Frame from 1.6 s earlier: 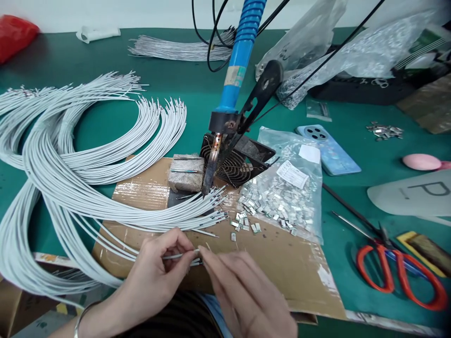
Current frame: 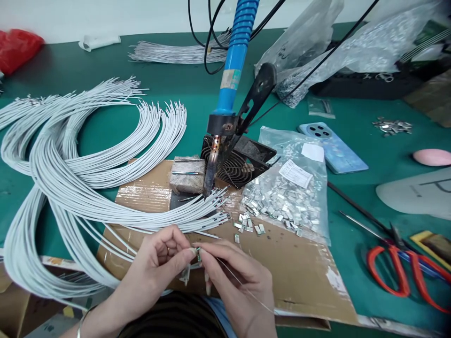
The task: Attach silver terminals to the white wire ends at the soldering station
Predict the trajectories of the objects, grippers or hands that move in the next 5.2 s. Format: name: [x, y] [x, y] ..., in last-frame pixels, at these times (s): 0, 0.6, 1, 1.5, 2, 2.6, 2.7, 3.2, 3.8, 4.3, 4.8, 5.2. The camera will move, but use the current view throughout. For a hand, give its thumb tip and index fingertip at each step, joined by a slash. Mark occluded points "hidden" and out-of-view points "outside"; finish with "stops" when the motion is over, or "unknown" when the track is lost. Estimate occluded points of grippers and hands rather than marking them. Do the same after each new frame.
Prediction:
white cable: [173, 256] [174, 261] [176, 264] [174, 252] [179, 252] [177, 249] [177, 249] [178, 249] [178, 251] [178, 251] [179, 247] [181, 244]
thin solder wire: [245, 288] [249, 292] [249, 292] [239, 283] [249, 277] [254, 277] [253, 277] [251, 290] [249, 285] [240, 285] [253, 268] [253, 265]
small silver terminal: [198, 253] [199, 257] [204, 258] [201, 247] [205, 248] [209, 247] [208, 246] hidden hidden hidden [209, 239] [208, 237]
left hand: [197, 245]/[185, 259] [197, 250]/[186, 264] [198, 248]/[194, 263] [195, 238]/[193, 245] [199, 243]/[199, 253] [198, 239]/[193, 248] [198, 239]/[193, 248] [199, 240]/[195, 249] [200, 240]/[194, 252] [200, 237]/[195, 248] [201, 238]/[198, 247] [203, 238]/[201, 245]
right hand: [200, 250]/[192, 246] [203, 256]/[191, 257] [203, 250]/[199, 262] [206, 249]/[197, 243] [206, 243]/[199, 244] [209, 243]/[207, 242] [207, 245]/[204, 242] [216, 249]/[211, 245] [209, 249]/[206, 247] [215, 251]/[210, 249] [214, 235]/[210, 238] [210, 233]/[208, 233]

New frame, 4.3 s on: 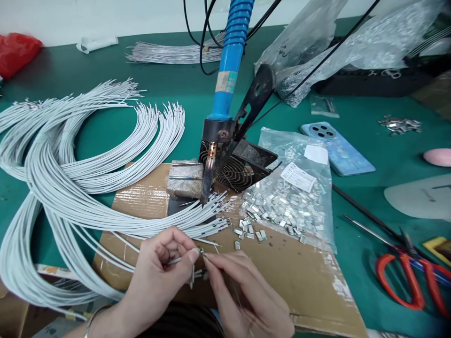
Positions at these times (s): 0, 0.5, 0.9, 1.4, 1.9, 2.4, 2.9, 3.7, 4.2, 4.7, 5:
white cable: [175, 261] [176, 258] [178, 254] [179, 252] [180, 248] [179, 231] [178, 220] [179, 216] stops
thin solder wire: [240, 300] [254, 282] [253, 279] [254, 279] [239, 252] [241, 254] [241, 256] [247, 253] stops
small silver terminal: hidden [208, 249] [206, 246] [206, 246] [207, 242] [204, 226] [205, 212] [205, 207] stops
left hand: [198, 246]/[193, 258] [199, 248]/[195, 257] [201, 247]/[199, 255] [202, 244]/[198, 253] [204, 242]/[199, 249] [202, 227]/[194, 233] [199, 214]/[195, 219] [200, 208]/[197, 213] stops
right hand: [214, 261]/[208, 261] [212, 244]/[208, 247] [208, 242]/[206, 243] [211, 243]/[206, 241] [237, 237]/[219, 230] [230, 236]/[231, 255] [221, 227]/[224, 243] [223, 220]/[227, 238] stops

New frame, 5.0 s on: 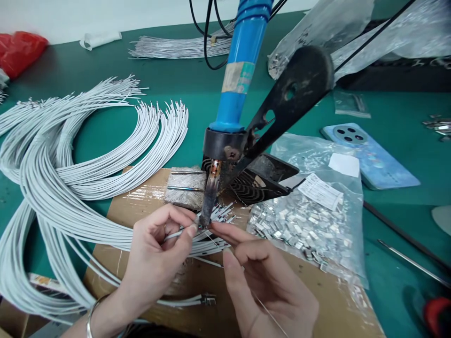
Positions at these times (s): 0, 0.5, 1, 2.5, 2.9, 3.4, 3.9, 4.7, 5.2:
thin solder wire: [254, 295] [250, 291] [251, 293] [249, 294] [249, 295] [248, 294] [248, 295] [248, 294] [246, 291]
right hand: [225, 246]/[230, 273] [223, 247]/[225, 269] [222, 246]/[225, 269] [218, 246]/[223, 265] [219, 248]/[222, 267] [217, 246]/[220, 264] [216, 246]/[219, 262] stops

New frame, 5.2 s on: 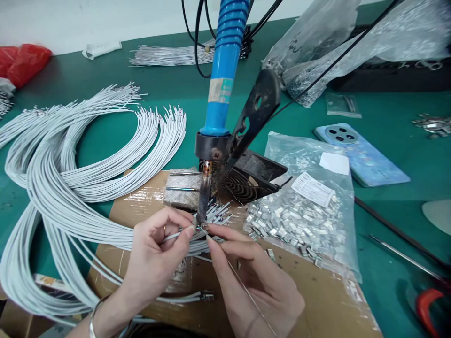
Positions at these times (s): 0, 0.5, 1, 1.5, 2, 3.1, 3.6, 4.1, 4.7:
white cable: [172, 237] [172, 236] [173, 247] [170, 290] [166, 311] hidden hidden hidden hidden
white cable: hidden hidden hidden hidden hidden outside [167, 294] [164, 302] [170, 317]
thin solder wire: [240, 283] [241, 282] [245, 254] hidden hidden [243, 295] [266, 326] outside [250, 330]
small silver terminal: [202, 227] [202, 228] [204, 237] [209, 286] [202, 312] hidden hidden hidden hidden
small silver terminal: hidden hidden hidden hidden hidden hidden [217, 276] [199, 300] [204, 317]
left hand: [194, 225]/[194, 233] [195, 226]/[192, 233] [196, 237]/[192, 245] [173, 278]/[177, 286] [161, 258]/[169, 257] outside [198, 283]/[194, 293] [199, 300]/[188, 312] [208, 312]/[190, 321]
right hand: [212, 242]/[213, 255] [212, 243]/[212, 257] [242, 243]/[244, 247] [360, 290]/[293, 262] [289, 275]/[270, 267] [194, 244]/[195, 247] [215, 276]/[214, 280] [200, 295]/[194, 295] [199, 309]/[196, 316]

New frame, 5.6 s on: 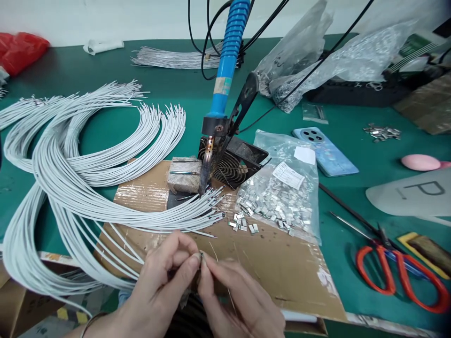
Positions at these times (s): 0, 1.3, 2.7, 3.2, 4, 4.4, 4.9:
white cable: [174, 270] [178, 267] [173, 261] [174, 259] [175, 255] [177, 252] [179, 243]
thin solder wire: [228, 291] [252, 275] [244, 291] [252, 286] [249, 273] [249, 269] [235, 243]
small silver terminal: [202, 256] [207, 260] hidden [212, 259] [204, 250] [205, 246] [204, 237]
left hand: [199, 249]/[195, 266] [203, 259]/[195, 266] [203, 249]/[191, 258] [201, 245]/[191, 258] [202, 243]/[195, 253] [202, 242]/[195, 252] [202, 235]/[194, 242]
right hand: [207, 260]/[196, 257] [202, 258]/[206, 270] [208, 262]/[200, 256] [215, 254]/[212, 252] [208, 244]/[204, 246] [209, 242]/[204, 236] [236, 237]/[221, 223]

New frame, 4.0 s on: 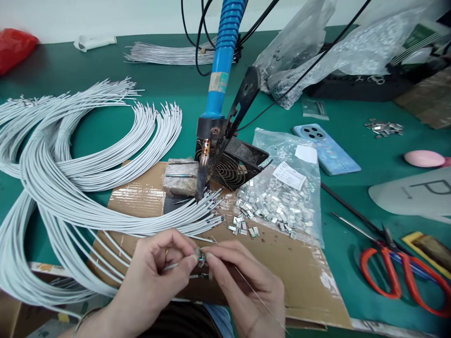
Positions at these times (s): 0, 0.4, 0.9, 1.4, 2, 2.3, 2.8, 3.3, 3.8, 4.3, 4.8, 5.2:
white cable: [171, 267] [173, 262] [175, 252] [173, 234] [175, 220] [176, 218] [176, 213] stops
thin solder wire: [249, 286] [250, 282] [235, 252] [216, 247] [233, 251] [234, 247] [240, 244] [242, 244] [240, 243] [237, 242] stops
small silver terminal: [202, 260] [202, 256] [202, 246] [200, 224] [199, 211] [200, 209] [201, 203] stops
left hand: [199, 252]/[192, 263] [200, 250]/[192, 261] [199, 243]/[191, 251] [194, 223]/[189, 232] [196, 215]/[191, 218] [195, 213]/[191, 215] [197, 206]/[193, 209] stops
right hand: [206, 253]/[202, 256] [207, 251]/[201, 245] [235, 246]/[219, 229] [220, 241]/[220, 262] [215, 229]/[218, 245] [217, 224]/[219, 240] [220, 218]/[222, 234] [219, 218]/[221, 235] [218, 217]/[221, 232] stops

